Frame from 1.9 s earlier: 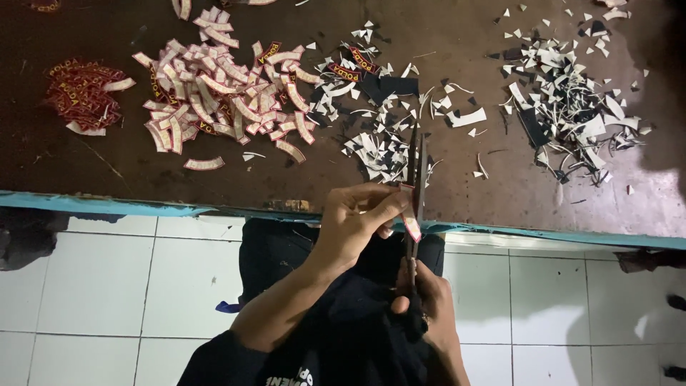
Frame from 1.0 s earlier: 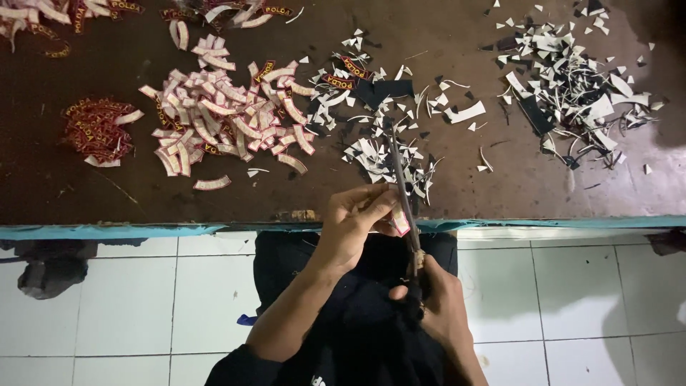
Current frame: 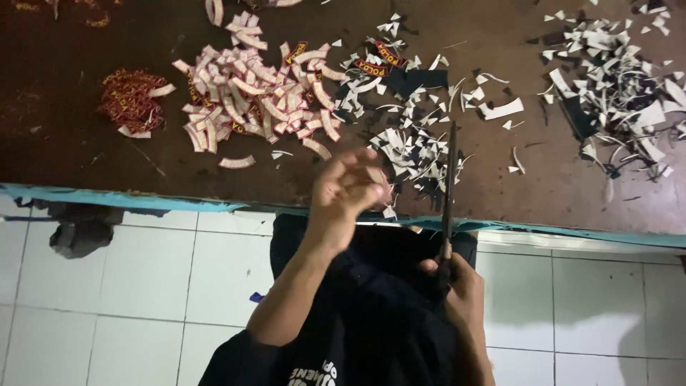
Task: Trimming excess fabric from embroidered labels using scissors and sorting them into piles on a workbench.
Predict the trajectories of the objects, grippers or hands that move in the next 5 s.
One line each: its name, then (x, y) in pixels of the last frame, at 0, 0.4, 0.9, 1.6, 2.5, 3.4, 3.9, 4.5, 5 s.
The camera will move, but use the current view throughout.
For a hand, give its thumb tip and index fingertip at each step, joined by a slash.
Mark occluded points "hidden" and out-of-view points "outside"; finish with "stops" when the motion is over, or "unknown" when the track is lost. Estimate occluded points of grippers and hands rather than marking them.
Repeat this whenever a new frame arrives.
large dark scissors: (447, 223) (449, 219) (450, 221) (449, 217) (447, 218) (447, 218) (420, 207) stops
curved red-edged embroidered label: (381, 188) (302, 144) (299, 143) stops
curved red POLDA label: (368, 66) (368, 66) (368, 66) (374, 74) (376, 54) (396, 97) (403, 99) (413, 101) (399, 115)
curved red POLDA label: (387, 53) (387, 53) (387, 53) (387, 53) (396, 76) (411, 106) stops
left hand: (377, 188)/(375, 160) (304, 155)/(288, 137) (343, 127)/(328, 103) (373, 82)/(368, 70) (369, 57)/(381, 48) (403, 97)/(399, 95) (406, 107)/(413, 92) (405, 108)/(411, 82) (403, 99)/(416, 95)
right hand: (426, 260)/(429, 273) (428, 251)/(431, 268) (424, 254)/(428, 262) (420, 252)/(428, 262) (416, 249)/(422, 261) (427, 246)/(423, 259) (402, 241)/(405, 255) (402, 243)/(409, 257) (398, 238)/(403, 251)

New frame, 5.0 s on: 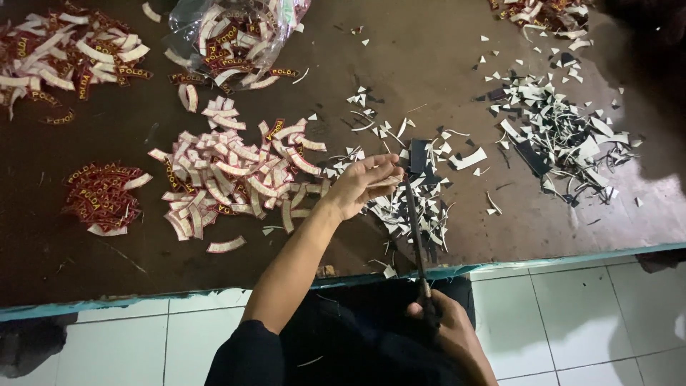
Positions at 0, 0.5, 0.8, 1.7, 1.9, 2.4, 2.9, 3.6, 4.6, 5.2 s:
curved red POLDA label: (386, 180) (384, 174) (375, 174) (383, 175) (378, 175) (383, 185) (397, 187) (400, 195) stops
left hand: (389, 167)/(397, 159) (390, 171)/(398, 169) (361, 149)/(390, 176) (393, 170)/(396, 164) (384, 170)/(386, 170) (386, 168)/(396, 165) (405, 184)/(405, 182) (401, 196)/(406, 196) (403, 197)/(406, 201) (403, 198)/(404, 203)
right hand: (407, 300)/(412, 310) (407, 304)/(418, 315) (408, 304)/(418, 314) (409, 304)/(412, 310) (408, 304)/(414, 312) (411, 304)/(413, 310) (414, 302)/(412, 310) (420, 291)/(423, 306) stops

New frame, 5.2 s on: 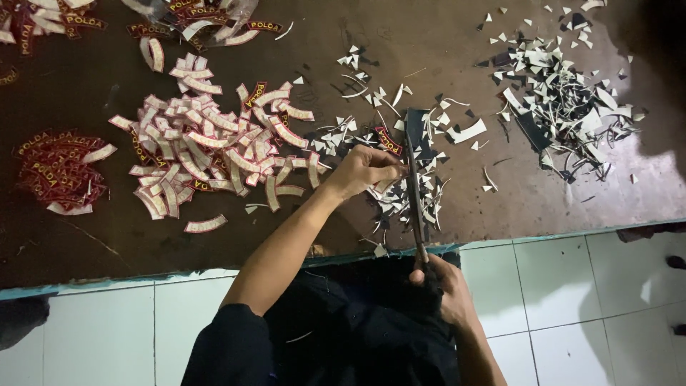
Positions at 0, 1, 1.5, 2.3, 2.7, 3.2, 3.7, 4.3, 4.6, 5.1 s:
large dark scissors: (419, 231) (430, 224) (431, 225) (427, 228) (420, 231) (415, 229) (415, 227) (416, 226) (417, 226) (428, 220)
curved red POLDA label: (394, 174) (394, 167) (390, 162) (384, 141) (386, 147) (388, 150) (387, 148) stops
left hand: (400, 174)/(401, 180) (400, 154)/(402, 163) (391, 148)/(396, 133) (393, 158)/(370, 104) (396, 158)/(397, 148) (399, 157)/(397, 152) (398, 158)/(396, 151) (401, 157)/(400, 152) (400, 159)/(399, 152) (393, 152)/(394, 140)

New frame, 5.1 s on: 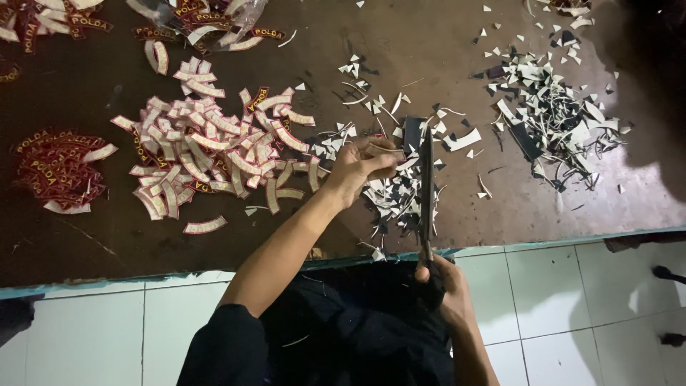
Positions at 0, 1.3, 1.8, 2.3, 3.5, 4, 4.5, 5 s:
curved red POLDA label: (386, 151) (393, 177) (393, 177) (393, 177) (397, 142) (404, 147) (401, 148) (404, 152)
left hand: (393, 159)/(395, 147) (400, 165)/(401, 163) (401, 164)/(400, 162) (400, 164)/(399, 164) (391, 151)/(391, 140) (392, 158)/(378, 135) (391, 161)/(373, 142) (392, 165)/(374, 146)

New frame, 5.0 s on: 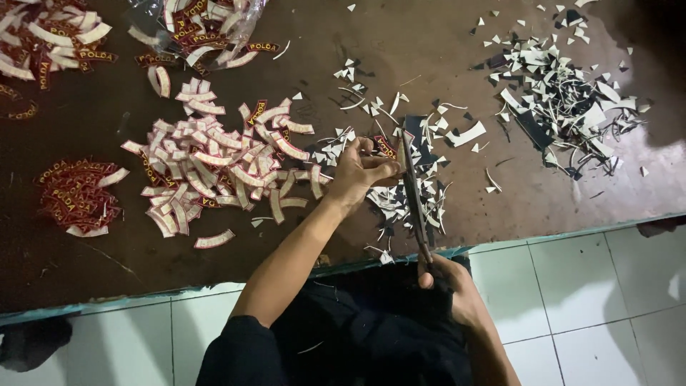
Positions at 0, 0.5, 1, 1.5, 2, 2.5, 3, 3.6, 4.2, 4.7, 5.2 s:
curved red POLDA label: (403, 153) (400, 153) (400, 155) (404, 158) (403, 160) (405, 163) (405, 165) (408, 173) (409, 178) (411, 181) (416, 187)
left hand: (392, 168)/(373, 149) (390, 164)/(374, 148) (391, 169)/(374, 150) (396, 173)/(378, 153) (396, 171)/(394, 163) (403, 178)/(407, 176) (404, 175)/(407, 176) (405, 179)/(408, 179) (405, 177)/(410, 181) (410, 181)/(414, 189) (414, 186)/(418, 193)
right hand: (420, 274)/(425, 284) (419, 270)/(422, 282) (419, 274)/(423, 283) (423, 272)/(425, 281) (418, 270)/(425, 281) (420, 272)/(425, 281) (415, 265)/(420, 278) (422, 270)/(425, 278) (414, 267)/(413, 275) (416, 266)/(420, 277) (418, 257)/(417, 272)

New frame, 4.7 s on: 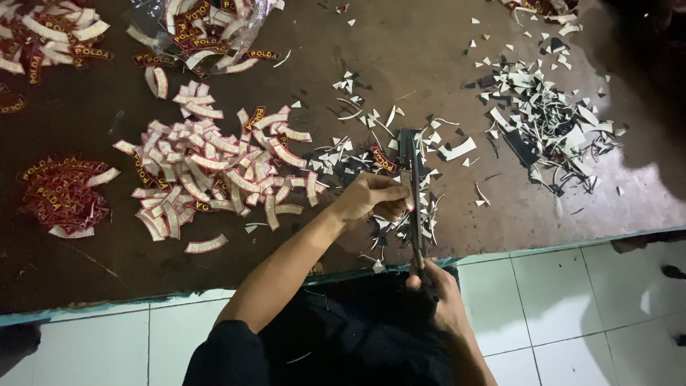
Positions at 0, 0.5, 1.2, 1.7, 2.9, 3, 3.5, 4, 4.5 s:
large dark scissors: (417, 236) (421, 234) (422, 240) (431, 245) (439, 247) (439, 249) (450, 254) (453, 253) (438, 266)
curved red POLDA label: (408, 193) (413, 199) (408, 183) (385, 165) hidden hidden hidden hidden hidden
curved red POLDA label: (383, 159) (383, 159) (383, 159) (383, 159) (383, 159) (383, 159) (383, 159) (376, 183) (367, 198)
pile of white and red curved labels: (202, 168) (202, 168) (202, 168) (202, 168) (210, 178) (180, 178) (167, 182) stops
left hand: (407, 192)/(411, 201) (412, 198)/(415, 204) (407, 189)/(410, 189) (390, 176)/(392, 176) (314, 202)/(302, 169) (285, 189)/(278, 167) (381, 163)/(364, 153) (382, 184)/(392, 173) (359, 203)/(369, 180)
right hand: (412, 276)/(414, 287) (413, 268)/(410, 282) (422, 286)/(420, 295) (427, 278)/(420, 289) (430, 284)/(433, 297) (428, 287)/(437, 300) (437, 278)/(437, 292) (439, 277)/(443, 294) (428, 304)/(413, 302)

